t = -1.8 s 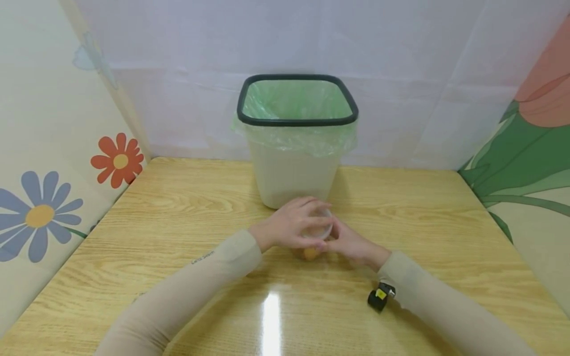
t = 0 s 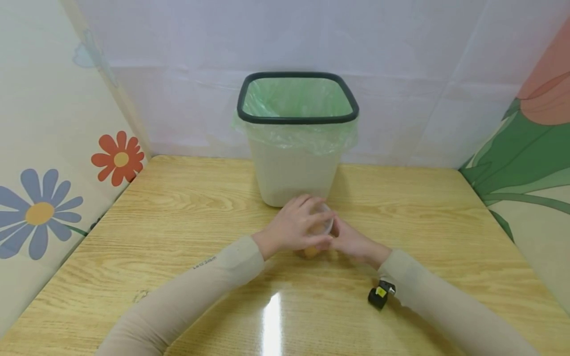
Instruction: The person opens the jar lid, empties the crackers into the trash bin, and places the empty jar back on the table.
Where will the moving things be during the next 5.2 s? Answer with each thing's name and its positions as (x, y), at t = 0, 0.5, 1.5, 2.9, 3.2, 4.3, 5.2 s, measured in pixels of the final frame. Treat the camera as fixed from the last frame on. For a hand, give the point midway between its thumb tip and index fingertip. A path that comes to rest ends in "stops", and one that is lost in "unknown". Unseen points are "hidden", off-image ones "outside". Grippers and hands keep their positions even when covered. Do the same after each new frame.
round translucent jar lid: (315, 220) (315, 220) (315, 217) (311, 212) (307, 211) (291, 210) (279, 210)
left hand: (324, 228) (325, 227) (325, 224) (322, 217) (317, 216) (302, 214) (290, 213)

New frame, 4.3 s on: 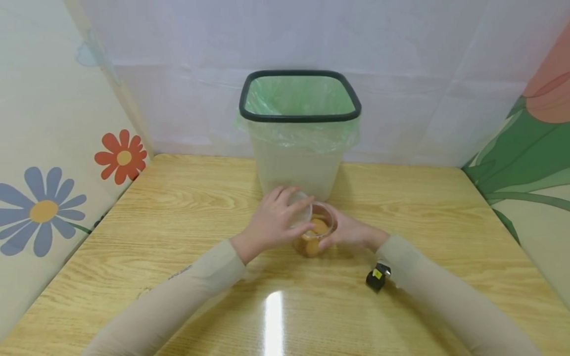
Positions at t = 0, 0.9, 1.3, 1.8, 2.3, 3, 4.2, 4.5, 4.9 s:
round translucent jar lid: (293, 209) (281, 209) (276, 210) (274, 212) (270, 214) (266, 217) (258, 224) (256, 226) (256, 229)
left hand: (304, 213) (292, 211) (287, 212) (283, 213) (279, 215) (273, 218) (267, 224) (265, 226) (264, 230)

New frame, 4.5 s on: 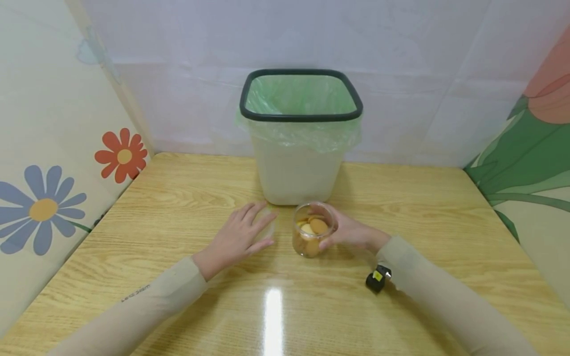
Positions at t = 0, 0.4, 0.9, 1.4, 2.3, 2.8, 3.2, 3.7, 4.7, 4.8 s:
left hand: (265, 226) (264, 230) (264, 231) (263, 230) (264, 234) (266, 236) (265, 239) (266, 240) (244, 216) (242, 212)

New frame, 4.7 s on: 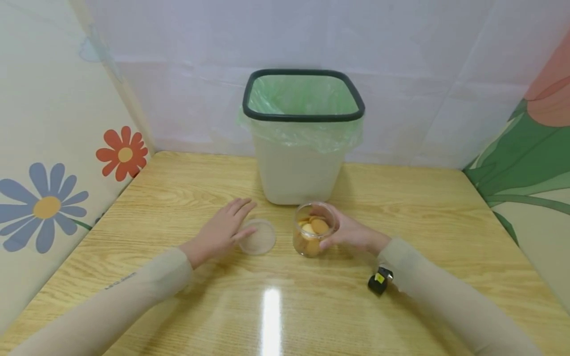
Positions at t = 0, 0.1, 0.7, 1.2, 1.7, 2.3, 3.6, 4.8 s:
clear plastic jar of crackers: (313, 229) (313, 229) (316, 229) (319, 229) (322, 228) (327, 226) (343, 220) (359, 205)
left hand: (246, 215) (243, 212) (234, 194) (226, 181) (224, 177) (221, 173) (210, 151) (208, 127)
right hand: (305, 224) (305, 224) (306, 223) (310, 221) (313, 219) (319, 218) (336, 209) (351, 195)

